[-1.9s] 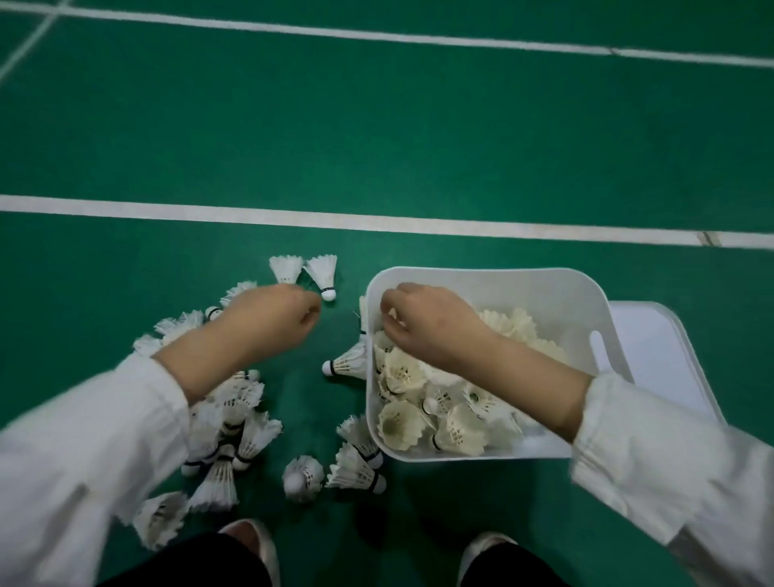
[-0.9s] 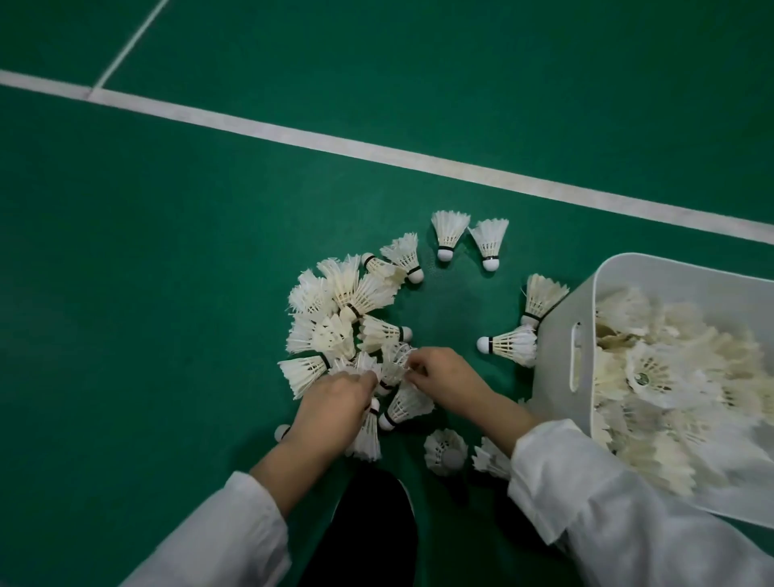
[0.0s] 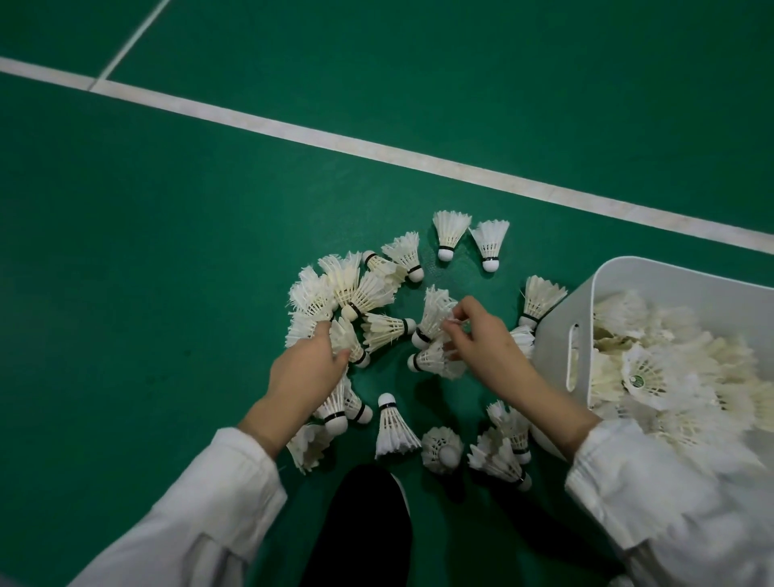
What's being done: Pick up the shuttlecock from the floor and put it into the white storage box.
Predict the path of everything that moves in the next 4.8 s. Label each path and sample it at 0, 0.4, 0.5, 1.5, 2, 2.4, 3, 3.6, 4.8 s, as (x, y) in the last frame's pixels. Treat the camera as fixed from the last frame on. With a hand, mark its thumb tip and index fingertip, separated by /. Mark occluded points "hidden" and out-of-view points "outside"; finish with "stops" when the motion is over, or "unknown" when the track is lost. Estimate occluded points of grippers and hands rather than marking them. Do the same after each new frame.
white feather shuttlecock: (433, 315) (434, 313) (438, 310) (441, 308) (504, 272) (723, 289) (766, 363) (718, 359) (720, 366)
white feather shuttlecock: (435, 359) (435, 359) (438, 354) hidden hidden (501, 397) stops
white feather shuttlecock: (347, 340) (353, 345) (364, 351) (437, 352) (439, 345) (553, 275) (727, 315) (707, 311) (666, 324)
left hand: (347, 339)/(327, 316) (352, 343)/(342, 355) (371, 348)/(359, 358) (411, 366)/(417, 364) (448, 368)/(428, 362) (604, 296)/(561, 293) outside/(760, 344) outside/(747, 338) (743, 347)/(735, 344)
right hand: (441, 318)/(451, 326) (439, 321)/(449, 331) (444, 319)/(453, 330) (455, 299)/(462, 308) (519, 262)/(529, 270) (751, 301)/(753, 328) outside/(756, 388) (713, 385)/(703, 380) outside

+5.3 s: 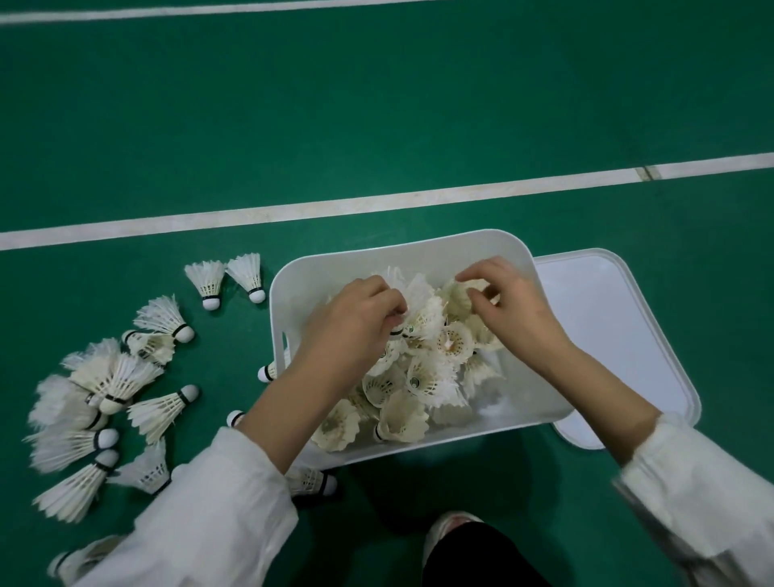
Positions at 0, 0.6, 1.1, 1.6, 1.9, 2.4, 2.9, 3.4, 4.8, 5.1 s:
white feather shuttlecock: (239, 428) (239, 428) (239, 428) (239, 428) (239, 428) (215, 424) (176, 398) (163, 394) (289, 293) (357, 294)
white feather shuttlecock: (399, 300) (377, 300) (346, 302) (346, 302) (346, 302) (346, 302) (346, 302) (346, 302) hidden hidden
white feather shuttlecock: (162, 411) (162, 411) (162, 411) (162, 411) (162, 411) (160, 406) (152, 407) (110, 418) (247, 234) (328, 239)
left hand: (401, 307)/(402, 304) (379, 299)/(383, 283) (318, 339)/(323, 331) (223, 333)/(226, 329) (94, 336)/(96, 338) (150, 420)/(130, 433) (113, 411)/(106, 404) (125, 474)/(122, 475) (278, 294)/(266, 287) (348, 305)/(341, 299)
right hand: (469, 286)/(454, 275) (493, 283)/(491, 290) (480, 296)/(485, 313) (313, 296)/(311, 289) (188, 340)/(188, 330) (231, 427)/(244, 420) (199, 392)/(204, 388) (183, 387)/(186, 389) (303, 308)/(307, 275) (344, 327)/(359, 266)

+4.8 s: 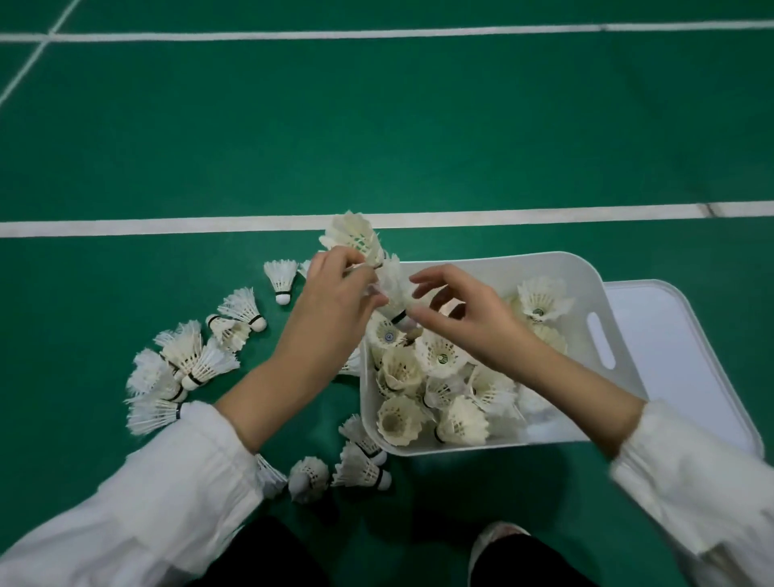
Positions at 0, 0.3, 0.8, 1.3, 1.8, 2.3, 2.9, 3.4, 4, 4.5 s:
white feather shuttlecock: (394, 293) (453, 298) (548, 300) (515, 288) (503, 301) stops
white feather shuttlecock: (352, 238) (426, 250) (448, 317) (469, 345) (463, 342) (487, 340) (551, 345) hidden hidden hidden
white feather shuttlecock: (243, 309) (243, 309) (243, 309) (243, 309) (243, 309) (243, 309) (243, 309) (243, 309) (248, 309) (240, 292)
left hand: (380, 293)/(369, 286) (441, 309)/(434, 303) (424, 333)/(452, 330) (450, 343)/(469, 312) (439, 366)/(451, 360) (469, 359)/(476, 355) (390, 320)/(393, 318) (249, 345)/(252, 342) (237, 300)/(227, 291) (225, 287)/(223, 293)
right hand: (407, 307)/(408, 279) (438, 327)/(455, 275) (543, 317)/(548, 324) (518, 297)/(523, 307) (515, 313)/(512, 291) (484, 363)/(485, 356) (559, 340)/(555, 338) (332, 309)/(334, 305) (280, 281)/(279, 257) (270, 266)/(275, 271)

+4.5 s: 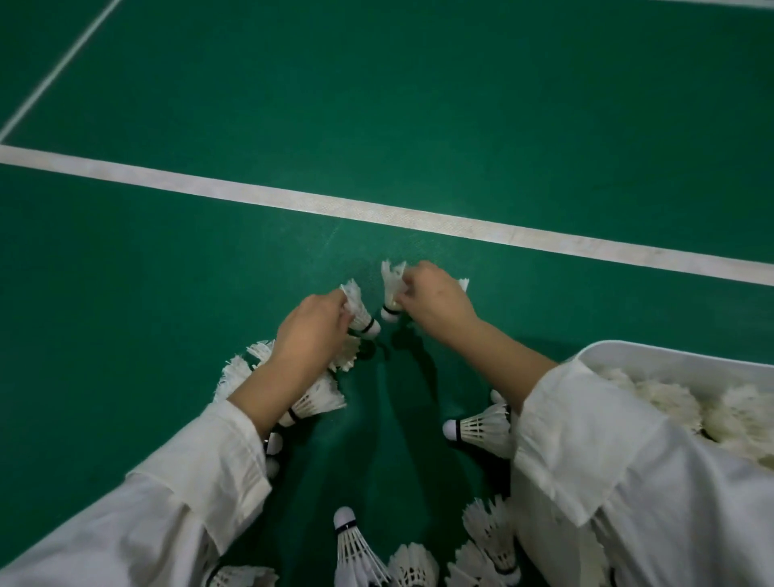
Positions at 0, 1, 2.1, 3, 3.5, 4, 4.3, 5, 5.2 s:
white feather shuttlecock: (358, 309) (472, 273) outside outside outside outside outside hidden hidden
white feather shuttlecock: (393, 288) (758, 369) hidden hidden hidden hidden hidden hidden hidden
white feather shuttlecock: (462, 286) (462, 286) (655, 541) (709, 526) (732, 545) (758, 568) stops
left hand: (347, 303)/(341, 308) (474, 327)/(462, 314) outside outside/(727, 580) outside outside (713, 545)/(700, 525) (323, 450)/(329, 429) (282, 485)/(291, 468)
right hand: (405, 286)/(407, 291) outside outside outside/(736, 572) outside outside outside (477, 496)/(449, 451) (396, 510)/(386, 475)

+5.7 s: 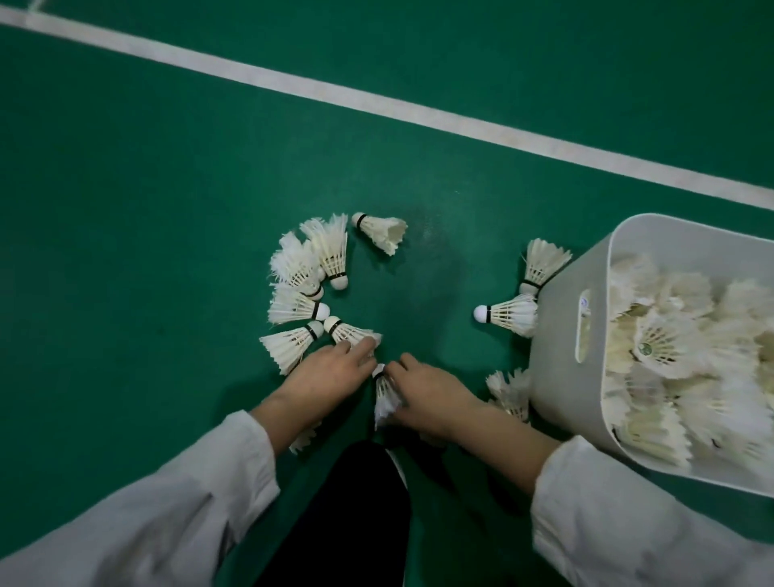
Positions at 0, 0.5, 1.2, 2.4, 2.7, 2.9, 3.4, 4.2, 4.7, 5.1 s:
white feather shuttlecock: (351, 335) (346, 314) (338, 319) (767, 275) (763, 310) (773, 324) outside outside outside hidden
white feather shuttlecock: (386, 396) (411, 333) (408, 311) (755, 363) (642, 398) (620, 399) (684, 416) stops
white feather shuttlecock: (296, 265) (296, 265) (295, 260) outside outside outside outside (723, 403) (747, 419) hidden
left hand: (320, 402)/(344, 380) (326, 348)/(344, 334) (323, 289)/(311, 274) outside outside outside outside (707, 414)/(709, 389) (724, 413)/(762, 382) (675, 338)/(659, 337)
right hand: (387, 405)/(390, 373) (429, 331)/(420, 310) (413, 321)/(423, 314) (754, 382)/(728, 371) (644, 418)/(621, 405) (629, 420)/(599, 399) outside outside outside (765, 341)/(732, 317)

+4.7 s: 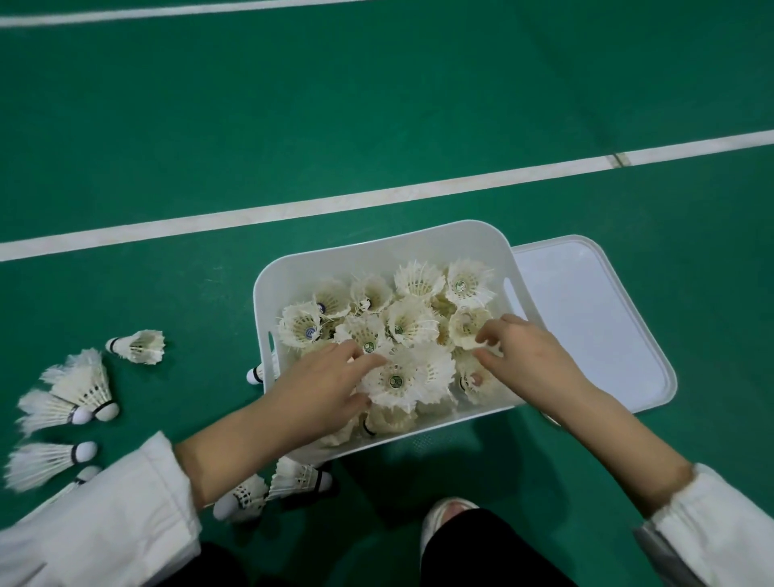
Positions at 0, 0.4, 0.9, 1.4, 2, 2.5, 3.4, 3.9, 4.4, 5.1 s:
white feather shuttlecock: (138, 346) (138, 346) (138, 346) (134, 345) (144, 334) (152, 332) (362, 302) (362, 324) (363, 321) (364, 317)
white feather shuttlecock: (86, 384) (86, 384) (86, 384) (86, 384) (140, 399) (163, 386) (163, 386) (163, 386) (163, 386) (178, 381)
white feather shuttlecock: (265, 367) (265, 367) (265, 367) (265, 367) (265, 367) (265, 367) (265, 367) (265, 367) (265, 367) (244, 378)
white feather shuttlecock: (51, 411) (51, 411) (64, 403) (75, 395) (110, 378) (73, 362) (321, 323) (323, 352) stops
left hand: (376, 382)/(396, 344) (285, 352)/(289, 353) (48, 416)/(58, 411) (62, 372)/(48, 356) (89, 372)/(81, 383) (49, 367)/(52, 369) (318, 353)/(315, 358) (299, 353)/(304, 352) (100, 382)/(110, 380) (161, 376)/(155, 360)
right hand: (475, 342)/(473, 332) (332, 327)/(325, 316) (154, 404)/(151, 389) (124, 364)/(149, 351) (134, 336)/(148, 345) (137, 338)/(149, 345) (368, 309)/(363, 309) (357, 331)/(356, 331) (188, 342)/(206, 338) (251, 376)/(268, 341)

